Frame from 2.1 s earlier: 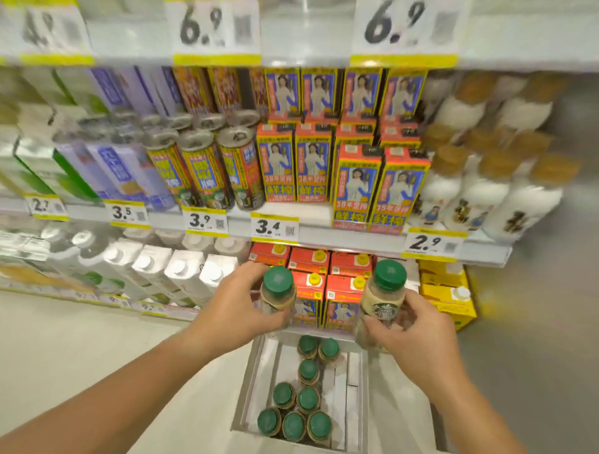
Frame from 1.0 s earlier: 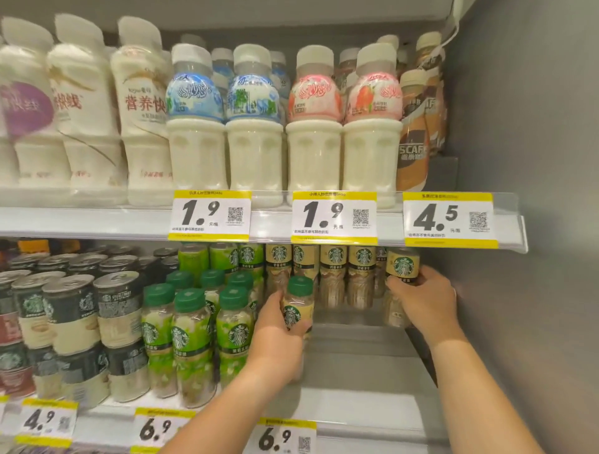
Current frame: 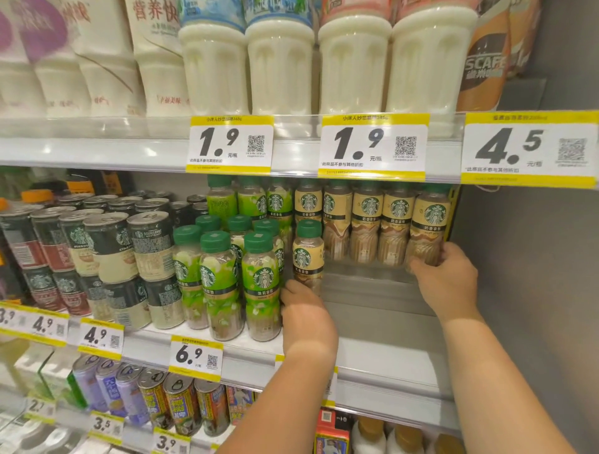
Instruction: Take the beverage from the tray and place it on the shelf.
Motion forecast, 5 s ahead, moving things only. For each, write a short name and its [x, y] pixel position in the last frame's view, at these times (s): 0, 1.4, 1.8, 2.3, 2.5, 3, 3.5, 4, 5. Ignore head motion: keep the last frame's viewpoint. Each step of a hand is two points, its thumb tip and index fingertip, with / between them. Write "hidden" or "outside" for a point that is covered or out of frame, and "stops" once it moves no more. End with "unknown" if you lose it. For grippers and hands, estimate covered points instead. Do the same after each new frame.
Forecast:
beige Starbucks coffee bottle with green cap: [428, 227] [431, 215] stops
beige Starbucks coffee bottle with green cap: outside outside outside outside outside outside outside outside [336, 289]
beige Starbucks coffee bottle with green cap: outside outside outside outside outside outside outside outside [411, 301]
left hand: [307, 289]/[295, 286] outside/[303, 378] outside outside outside outside outside outside [359, 293]/[332, 277]
right hand: [414, 258]/[426, 247] [372, 428]/[406, 364] outside outside outside outside outside outside [392, 306]/[400, 293]

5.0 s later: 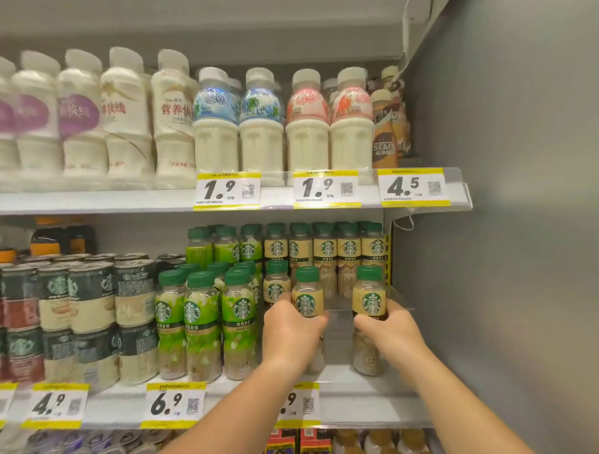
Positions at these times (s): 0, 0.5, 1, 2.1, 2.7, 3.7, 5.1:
beige Starbucks coffee bottle with green cap: [308, 318] [303, 313] [304, 305] stops
beige Starbucks coffee bottle with green cap: [370, 320] [357, 315] [337, 306] [334, 300] stops
left hand: [328, 312]/[305, 300] [316, 336]/[298, 329] [313, 326]/[288, 318] [302, 375]/[288, 350] outside outside outside
right hand: [356, 322]/[360, 311] [346, 342]/[356, 331] [327, 329]/[335, 321] [341, 364]/[361, 327] outside outside outside

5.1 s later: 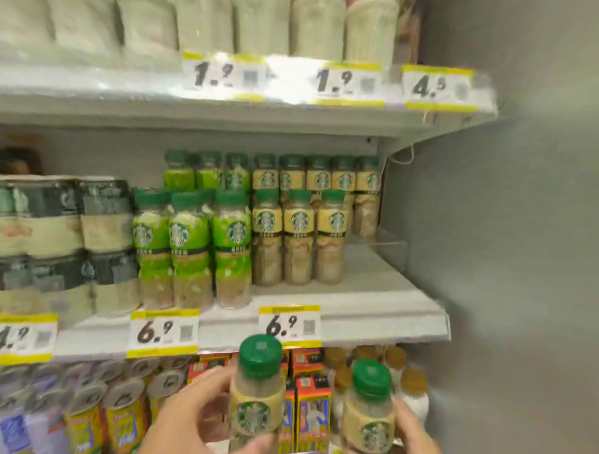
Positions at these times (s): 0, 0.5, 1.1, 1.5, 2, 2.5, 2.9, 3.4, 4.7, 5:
beige Starbucks coffee bottle with green cap: [256, 403] [363, 212] [356, 243] [364, 238] [361, 235] stops
beige Starbucks coffee bottle with green cap: [368, 417] [440, 212] [417, 243] [404, 236] [390, 234] stops
left hand: [267, 447]/[265, 403] [377, 218]/[360, 204] [365, 279]/[348, 261] [361, 271]/[352, 265] [365, 264]/[348, 262] [367, 276]/[346, 264] [319, 408]/[295, 313] outside outside outside
right hand: [352, 431]/[362, 381] [410, 226]/[419, 212] [393, 285]/[410, 263] [387, 270]/[401, 264] [382, 264]/[394, 257] [394, 273]/[412, 256] [380, 386]/[398, 318] outside outside outside

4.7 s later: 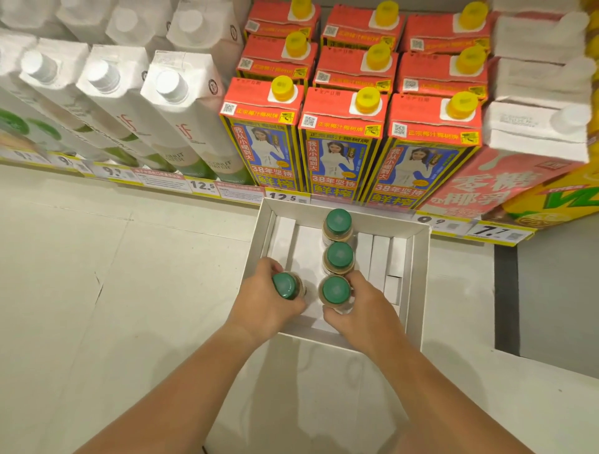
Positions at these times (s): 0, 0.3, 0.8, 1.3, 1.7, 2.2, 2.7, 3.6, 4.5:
beige Starbucks coffee bottle with green cap: [289, 286] [289, 281] [261, 130] hidden hidden hidden hidden hidden hidden
beige Starbucks coffee bottle with green cap: [336, 292] [356, 288] [582, 161] hidden hidden hidden hidden hidden hidden
left hand: [310, 300]/[290, 274] [303, 299]/[296, 268] [320, 181]/[308, 111] unknown
right hand: [323, 307]/[335, 281] [345, 306]/[357, 284] [444, 224]/[471, 175] unknown

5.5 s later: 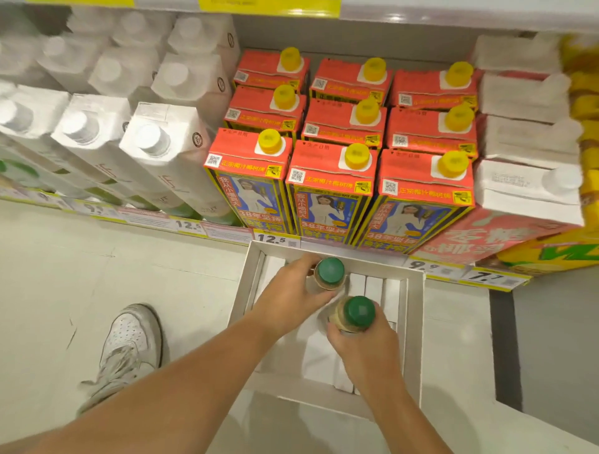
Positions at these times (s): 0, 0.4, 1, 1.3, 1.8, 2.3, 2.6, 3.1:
beige Starbucks coffee bottle with green cap: [324, 278] [339, 232] hidden hidden hidden hidden hidden hidden
beige Starbucks coffee bottle with green cap: [351, 316] [445, 293] hidden hidden hidden hidden hidden hidden
left hand: [340, 292]/[331, 263] [356, 261]/[344, 219] unknown
right hand: [326, 321]/[347, 309] [396, 308]/[422, 262] unknown

